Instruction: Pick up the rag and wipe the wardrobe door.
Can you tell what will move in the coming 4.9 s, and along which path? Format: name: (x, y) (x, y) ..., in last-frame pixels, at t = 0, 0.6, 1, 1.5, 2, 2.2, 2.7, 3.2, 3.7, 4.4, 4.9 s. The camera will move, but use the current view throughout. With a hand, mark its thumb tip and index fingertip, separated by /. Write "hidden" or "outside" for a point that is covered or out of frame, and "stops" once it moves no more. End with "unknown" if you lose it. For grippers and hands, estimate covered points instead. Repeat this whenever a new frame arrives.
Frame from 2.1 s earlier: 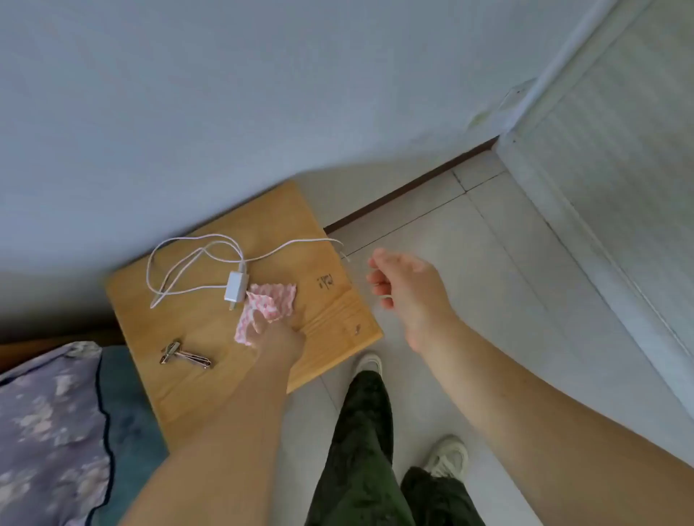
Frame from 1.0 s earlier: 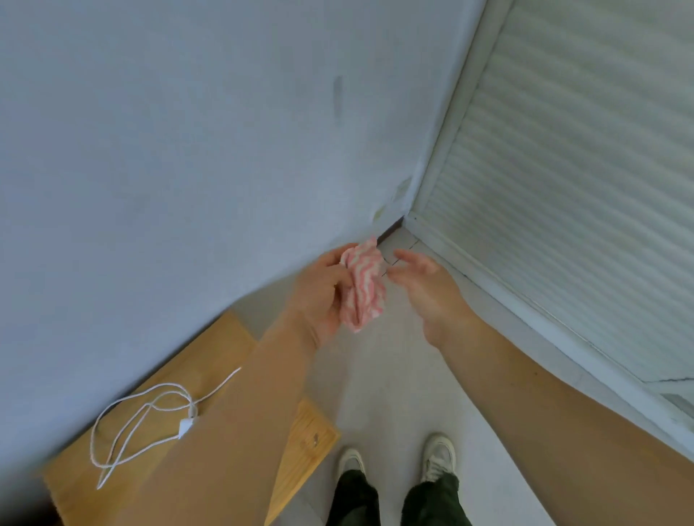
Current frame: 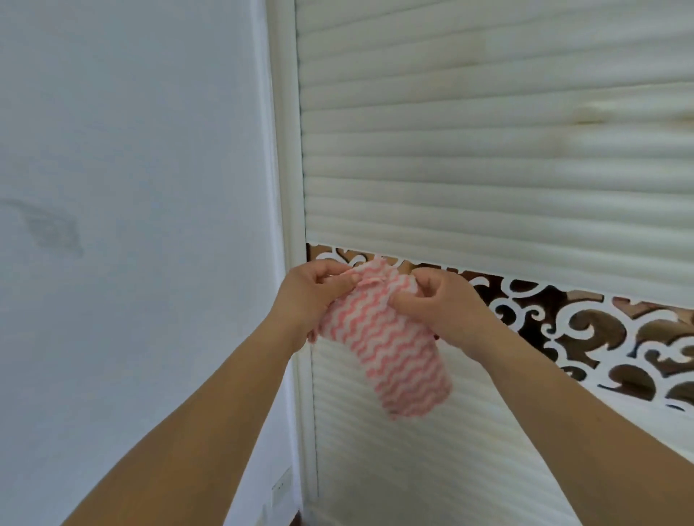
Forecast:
pink and white zigzag rag: (387, 338) (379, 195) (365, 142) (405, 77) outside outside outside outside outside outside outside
left hand: (359, 272)/(357, 276) (371, 151)/(376, 147) (370, 107)/(362, 116) (408, 31)/(413, 27) outside outside outside outside outside outside outside
right hand: (387, 296)/(414, 306) (385, 140)/(381, 142) (377, 90)/(386, 91) (420, 19)/(409, 5) outside outside outside outside outside outside outside

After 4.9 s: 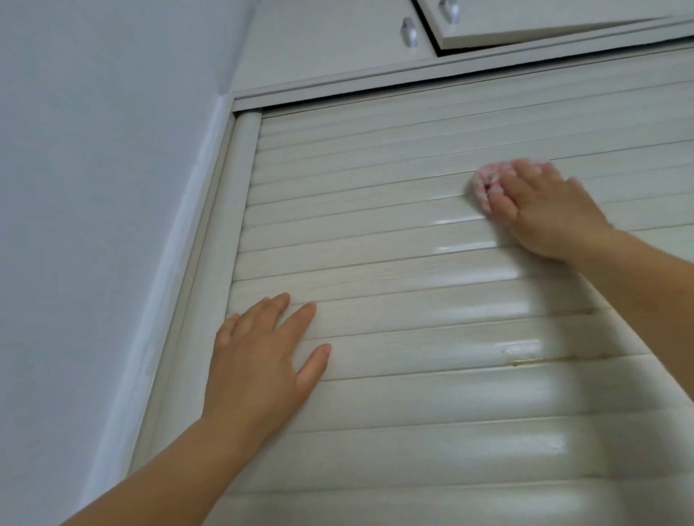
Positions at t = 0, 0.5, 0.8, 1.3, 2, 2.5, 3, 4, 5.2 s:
pink and white zigzag rag: (510, 188) (321, 263) (392, 265) (572, 226) (485, 164) outside (675, 129) (509, 180) outside
left hand: (323, 343)/(307, 313) (277, 360)/(284, 339) (298, 359)/(303, 337) (370, 303)/(372, 286) (393, 225)/(385, 200) (514, 205)/(502, 189) (607, 179)/(588, 168) (527, 182)/(519, 198) (652, 192)/(608, 190)
right hand: (488, 194)/(492, 179) (290, 272)/(294, 237) (362, 277)/(357, 241) (535, 219)/(547, 188) (464, 165)/(455, 144) outside (663, 131)/(643, 109) (488, 191)/(469, 166) outside

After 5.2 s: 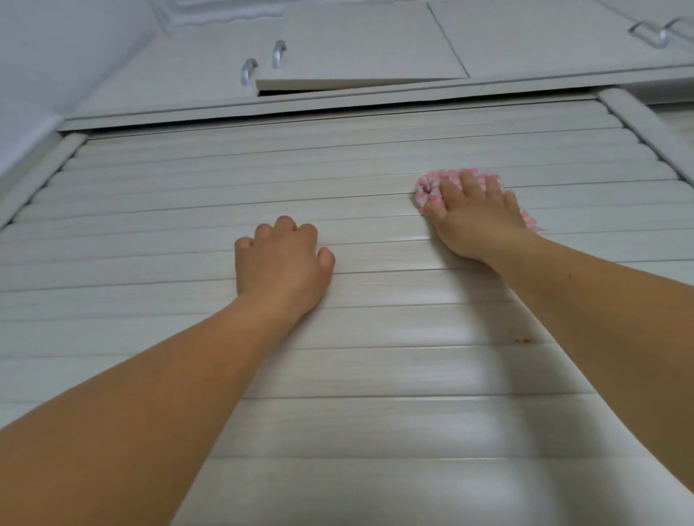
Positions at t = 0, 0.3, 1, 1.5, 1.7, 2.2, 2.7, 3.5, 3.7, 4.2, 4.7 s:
pink and white zigzag rag: (464, 196) (409, 208) (497, 193) (602, 214) (513, 256) (602, 297) (529, 352) (516, 283) (610, 266) (668, 315) (632, 376)
left hand: (319, 238)/(309, 233) (310, 241)/(307, 234) (412, 253)/(412, 239) (401, 261)/(412, 257) (394, 289)/(411, 261) (378, 339)/(391, 288) (365, 348)/(386, 294) (410, 345)/(410, 299) (452, 348)/(451, 293) (442, 358)/(450, 302) (441, 363)/(451, 317)
right hand: (434, 196)/(441, 174) (384, 213)/(383, 187) (477, 197)/(480, 174) (573, 215)/(587, 193) (482, 259)/(485, 224) (564, 294)/(575, 262) (502, 367)/(504, 310) (485, 298)/(489, 254) (583, 271)/(587, 236) (629, 314)/(641, 274) (601, 406)/(592, 333)

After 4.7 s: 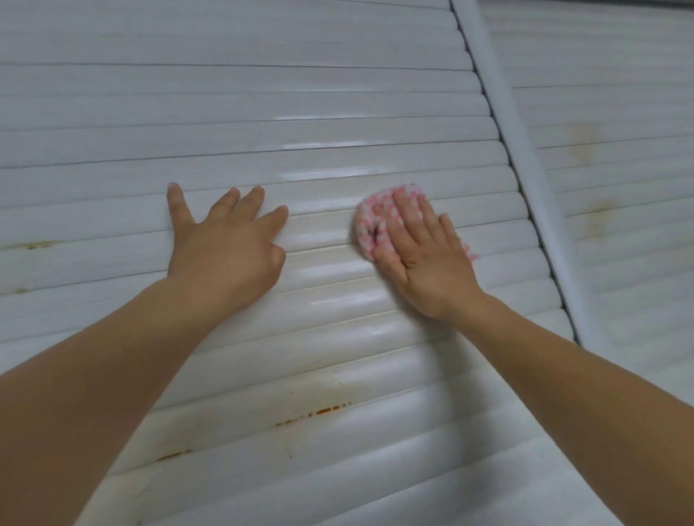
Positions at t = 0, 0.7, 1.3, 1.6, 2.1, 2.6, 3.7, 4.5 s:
pink and white zigzag rag: (400, 224) (432, 289) (357, 318) (293, 369) (126, 443) (306, 401) (251, 468) (121, 512)
left hand: (272, 230)/(284, 193) (272, 235)/(286, 201) (224, 267)/(255, 229) (139, 332)/(181, 278) outside/(68, 417) outside/(105, 445) outside/(7, 465) outside/(18, 457)
right hand: (379, 245)/(385, 199) (404, 307)/(420, 258) (326, 337)/(348, 287) (255, 389)/(286, 332) (41, 489)/(87, 422) (279, 426)/(296, 371) (214, 488)/(255, 433) outside/(111, 481)

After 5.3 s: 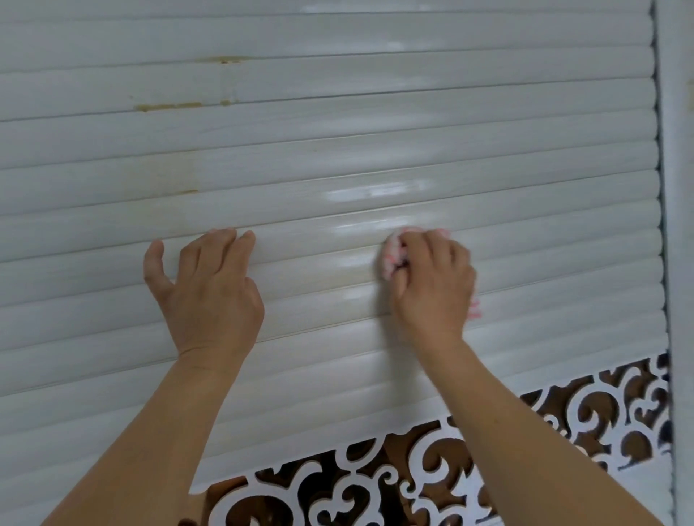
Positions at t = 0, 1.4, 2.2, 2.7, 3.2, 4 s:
pink and white zigzag rag: (421, 264) (377, 301) (301, 123) (235, 107) (235, 99) (178, 104)
left hand: (227, 274)/(240, 236) (214, 286)/(231, 241) (215, 272)/(237, 234) (207, 267)/(233, 236) (191, 257)/(225, 232) (69, 221)/(72, 165)
right hand: (400, 267)/(403, 247) (370, 314)/(359, 286) (258, 113)/(283, 80) (200, 120)/(204, 74) (197, 85)/(217, 85) (146, 86)/(158, 81)

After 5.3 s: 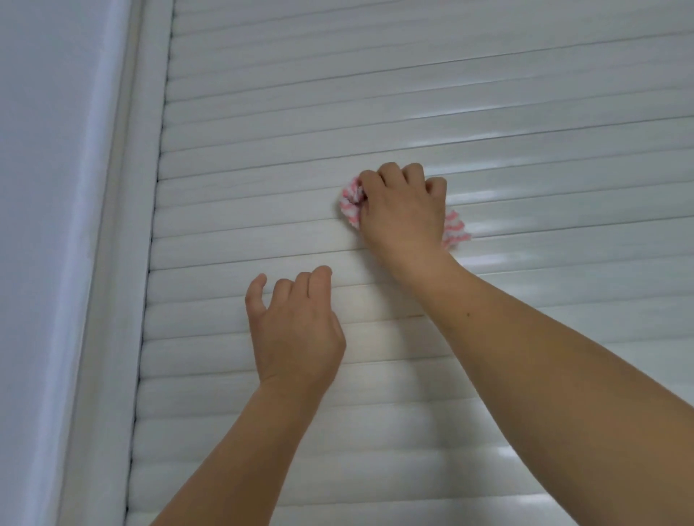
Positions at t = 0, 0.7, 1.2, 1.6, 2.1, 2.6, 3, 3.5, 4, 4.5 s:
pink and white zigzag rag: (390, 209) (499, 165) (451, 174) (343, 185) (431, 160) (470, 144) (386, 138) (302, 244) (423, 207) (361, 258)
left hand: (310, 308)/(318, 280) (305, 298)/(315, 273) (310, 296)/(318, 269) (311, 303)/(320, 276) (309, 306)/(319, 282) (311, 301)/(319, 281) (305, 305)/(319, 281) (308, 309)/(318, 289) (302, 318)/(316, 295) (296, 327)/(313, 314)
right hand: (377, 212)/(375, 203) (506, 143)/(498, 132) (431, 155)/(433, 141) (318, 176)/(311, 157) (446, 154)/(460, 121) (461, 161)/(469, 142) (384, 160)/(387, 129) (310, 253)/(288, 231) (433, 201)/(423, 190) (369, 279)/(374, 263)

